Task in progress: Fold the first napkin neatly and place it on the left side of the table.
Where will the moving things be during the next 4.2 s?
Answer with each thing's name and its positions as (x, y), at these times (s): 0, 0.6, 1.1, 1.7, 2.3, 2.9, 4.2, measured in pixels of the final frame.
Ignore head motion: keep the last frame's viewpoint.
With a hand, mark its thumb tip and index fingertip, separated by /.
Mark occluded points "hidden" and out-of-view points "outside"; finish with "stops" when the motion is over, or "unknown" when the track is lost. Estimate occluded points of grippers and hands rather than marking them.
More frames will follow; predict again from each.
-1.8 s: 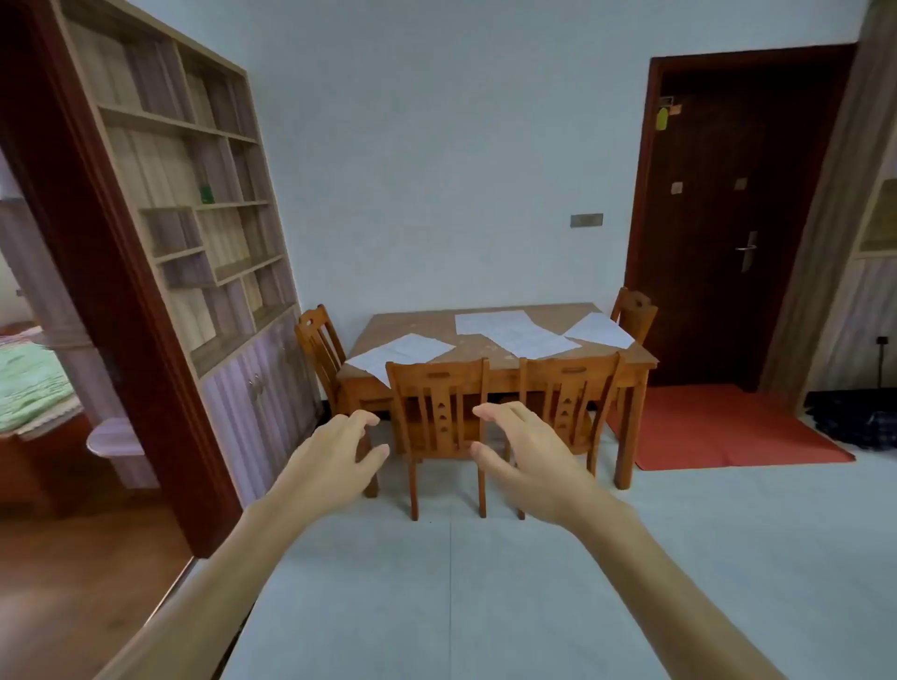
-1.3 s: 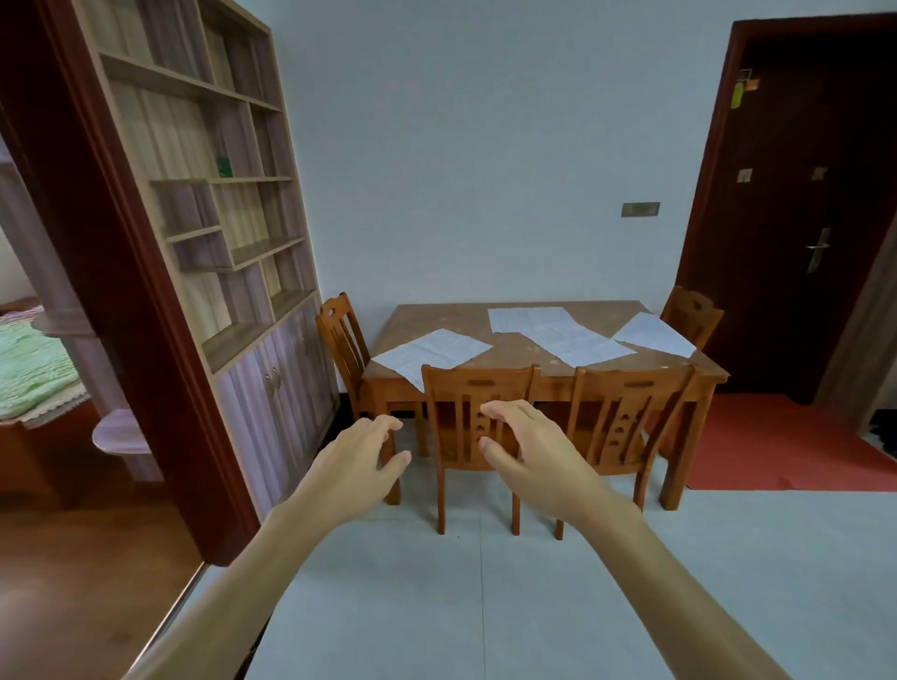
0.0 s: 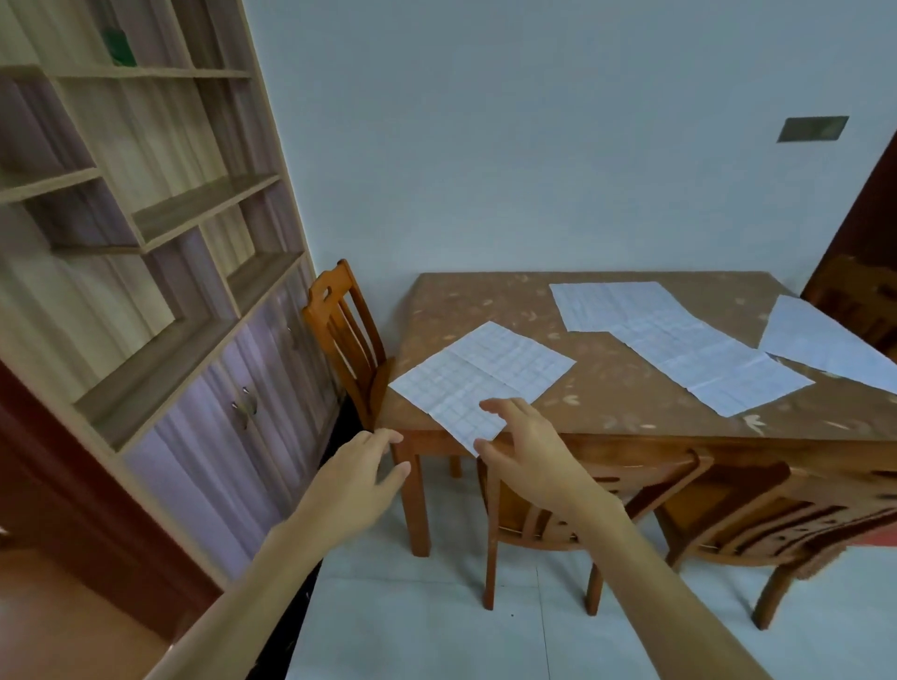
white checked napkin: (482, 380) (482, 380) (482, 380) (483, 377) (481, 364) (490, 360) (504, 381)
left hand: (409, 460)/(403, 431) (388, 377)/(393, 369) (416, 393)/(425, 385) (417, 416)/(428, 406) (453, 348)/(454, 352) (453, 318)/(447, 320) (499, 364)/(509, 351)
right hand: (477, 435)/(480, 398) (427, 384)/(438, 362) (446, 410)/(452, 390) (444, 437)/(453, 417) (459, 395)/(471, 389) (515, 362)/(518, 354) (505, 363)/(516, 355)

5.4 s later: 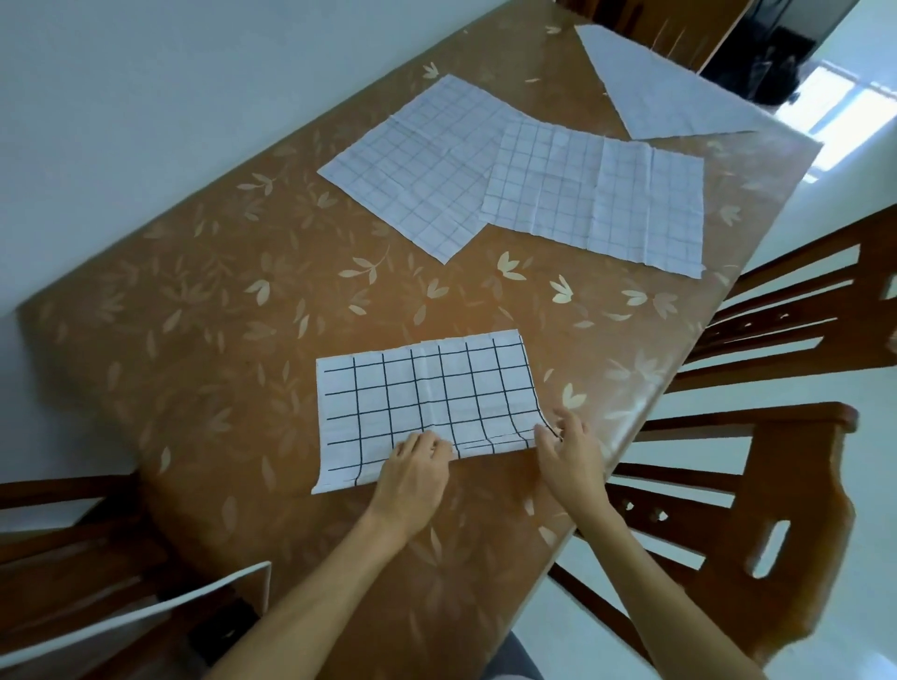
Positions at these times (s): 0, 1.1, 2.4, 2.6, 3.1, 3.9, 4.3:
white checked napkin: (426, 404) (377, 393) (379, 420) (390, 418) (387, 468) (384, 448) (389, 449)
left hand: (442, 465)/(446, 459) (336, 382)/(360, 395) (306, 419)/(316, 402) (278, 433)/(305, 430) (324, 453)/(317, 418) (372, 508)/(339, 455) (356, 516)/(332, 471)
right hand: (542, 424)/(555, 407) (437, 394)/(414, 420) (453, 395)/(441, 392) (452, 404)/(442, 395) (444, 403)/(437, 395) (411, 490)/(393, 445) (409, 511)/(387, 466)

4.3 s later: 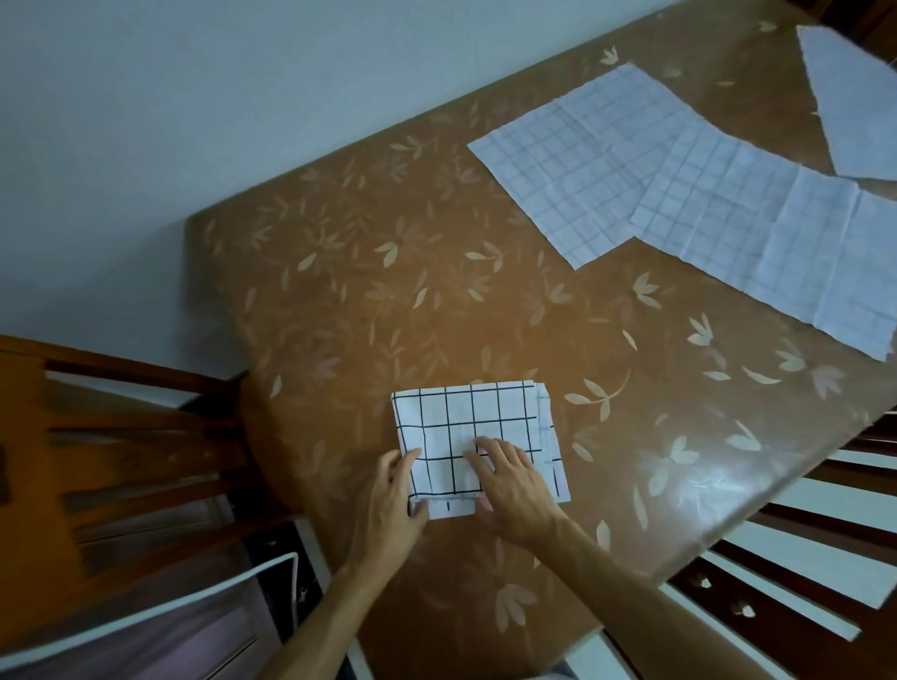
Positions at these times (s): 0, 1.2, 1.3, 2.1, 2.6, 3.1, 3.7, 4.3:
white checked napkin: (476, 444) (474, 453) (475, 454) (475, 454) (482, 462) (416, 405) (388, 449) (379, 417)
left hand: (431, 499)/(419, 449) (425, 501)/(424, 477) (410, 490)/(408, 487) (444, 475)/(417, 427) (412, 444)/(405, 421) (344, 402)/(344, 397) (341, 484)/(321, 472) (323, 424)/(301, 409)
right hand: (481, 512)/(470, 461) (498, 515)/(501, 508) (498, 515)/(502, 508) (506, 428)/(529, 384) (512, 407)/(497, 372) (490, 369)/(484, 361) (410, 496)/(405, 467) (409, 403)/(410, 366)

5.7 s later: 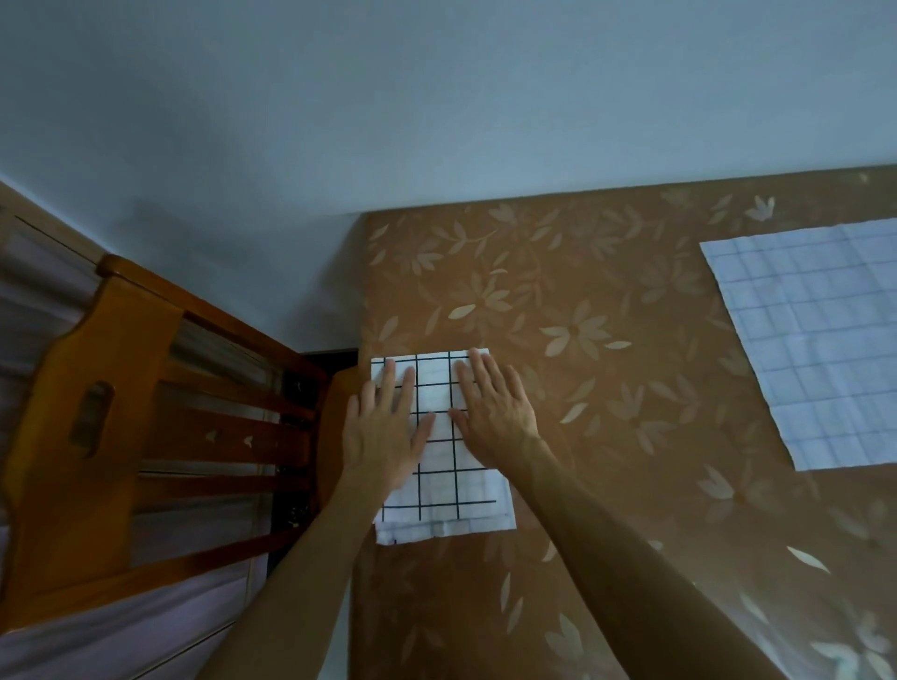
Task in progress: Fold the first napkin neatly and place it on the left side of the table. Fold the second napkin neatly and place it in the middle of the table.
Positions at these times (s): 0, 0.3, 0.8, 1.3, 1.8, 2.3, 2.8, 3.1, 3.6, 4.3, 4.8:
white checked napkin: (439, 443) (440, 444) (436, 444) (420, 422) stops
white checked napkin: (820, 344) (820, 344) (820, 344) (820, 344) (820, 344) (843, 314) (777, 376) (744, 435) (663, 602) outside outside
left hand: (433, 410)/(406, 367) (427, 405)/(400, 363) (429, 427)/(403, 375) (566, 386)/(545, 346) (798, 421)/(784, 385) (834, 412)/(801, 403) (770, 426)/(743, 409) (752, 469)/(719, 446) outside unknown
right hand: (451, 404)/(465, 356) (458, 406)/(482, 358) (444, 414)/(461, 368) (647, 409)/(658, 385) (814, 433)/(830, 431) (823, 468)/(844, 469) (772, 511)/(767, 516) (783, 571)/(777, 522) outside unknown

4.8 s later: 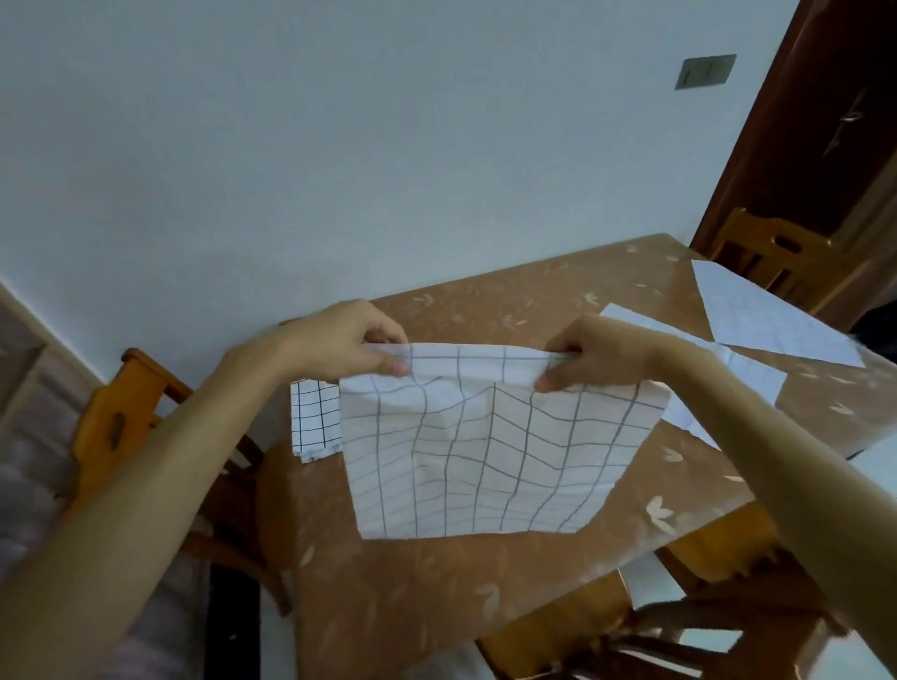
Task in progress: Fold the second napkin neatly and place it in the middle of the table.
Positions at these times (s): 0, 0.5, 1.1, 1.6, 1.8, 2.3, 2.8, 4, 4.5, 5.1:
white checked napkin: (491, 442) (486, 493) (486, 471) (482, 448) (481, 451) (483, 475) (479, 489) (496, 468) (536, 427) (516, 425)
left hand: (409, 371)/(412, 370) (410, 348)/(413, 343) (414, 365)/(420, 362) (423, 451)/(429, 448) (440, 460)/(444, 450) (480, 413)/(480, 384) (480, 417)/(465, 394) (510, 373)/(504, 383) (563, 346)/(556, 330) (509, 344)/(509, 339)
right hand: (535, 383)/(565, 381) (522, 360)/(519, 354) (519, 365)/(514, 364) (534, 456)/(521, 452) (521, 470)/(518, 455) (488, 412)/(487, 386) (495, 410)/(505, 391) (545, 394)/(562, 391) (556, 353)/(569, 359) (575, 363)/(587, 363)

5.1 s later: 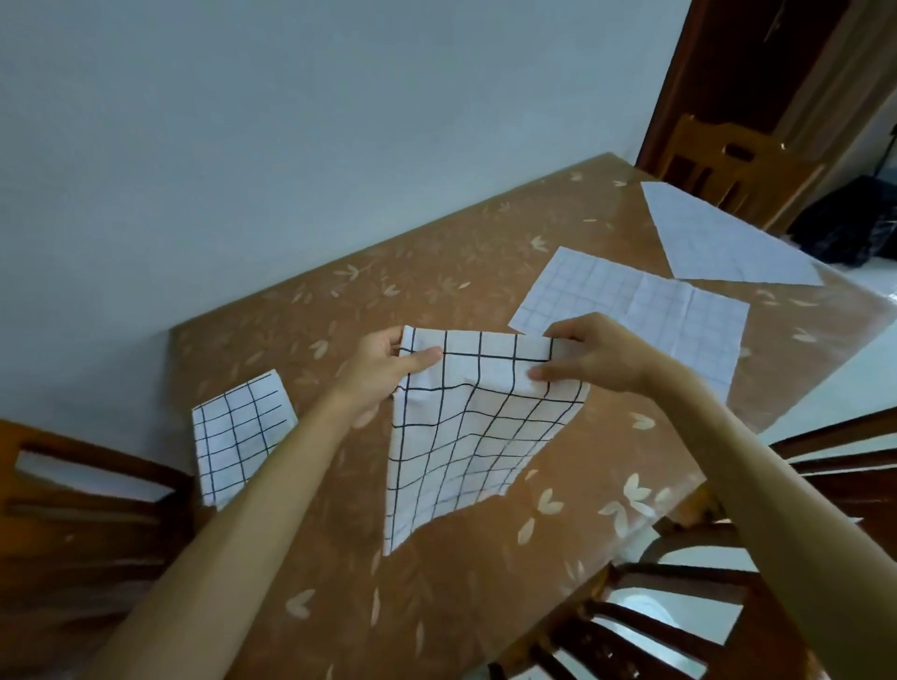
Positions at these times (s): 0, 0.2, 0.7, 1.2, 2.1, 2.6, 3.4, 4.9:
white checked napkin: (469, 421) (468, 459) (451, 477) (474, 511) (468, 533) (476, 525) (468, 527) (507, 538)
left hand: (440, 354)/(439, 344) (409, 374)/(403, 371) (389, 404)/(388, 402) (427, 498)/(392, 450) (415, 497)/(408, 489) (418, 493)/(413, 502) (418, 501)/(415, 499) (487, 574)/(457, 519)
right hand: (528, 372)/(542, 368) (496, 373)/(515, 368) (475, 395)/(465, 392) (490, 443)/(483, 440) (504, 561)/(501, 544) (435, 523)/(434, 480) (477, 463)/(510, 433) (524, 508)/(529, 469)

